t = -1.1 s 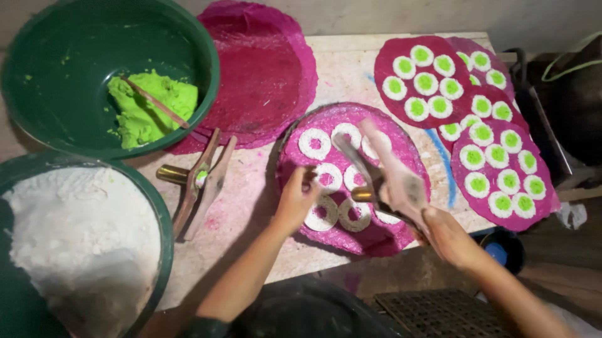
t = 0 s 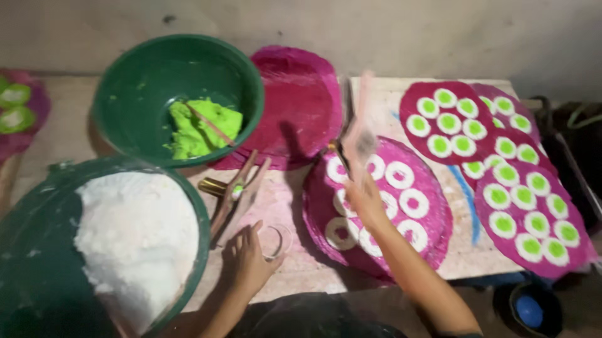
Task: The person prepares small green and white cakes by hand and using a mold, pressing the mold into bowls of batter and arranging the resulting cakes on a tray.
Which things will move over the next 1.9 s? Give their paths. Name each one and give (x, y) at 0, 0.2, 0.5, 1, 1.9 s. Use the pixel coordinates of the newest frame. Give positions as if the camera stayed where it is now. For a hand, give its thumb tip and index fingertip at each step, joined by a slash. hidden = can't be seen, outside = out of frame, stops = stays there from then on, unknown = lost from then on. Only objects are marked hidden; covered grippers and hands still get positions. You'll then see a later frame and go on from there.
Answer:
wooden press mold with white dough: (356, 146) (305, 116) (269, 118) (282, 117) (282, 117)
wooden press mold with green dough: (236, 193) (236, 193) (236, 193) (254, 199) (372, 210)
left hand: (285, 255)/(260, 219) (270, 257)/(245, 225) (261, 261)/(252, 234) (274, 267)/(271, 243) (312, 158)/(333, 170)
right hand: (348, 186)/(352, 169) (289, 139)/(296, 136) (254, 176)/(244, 162) (272, 185)/(256, 179) (398, 222)/(399, 252)

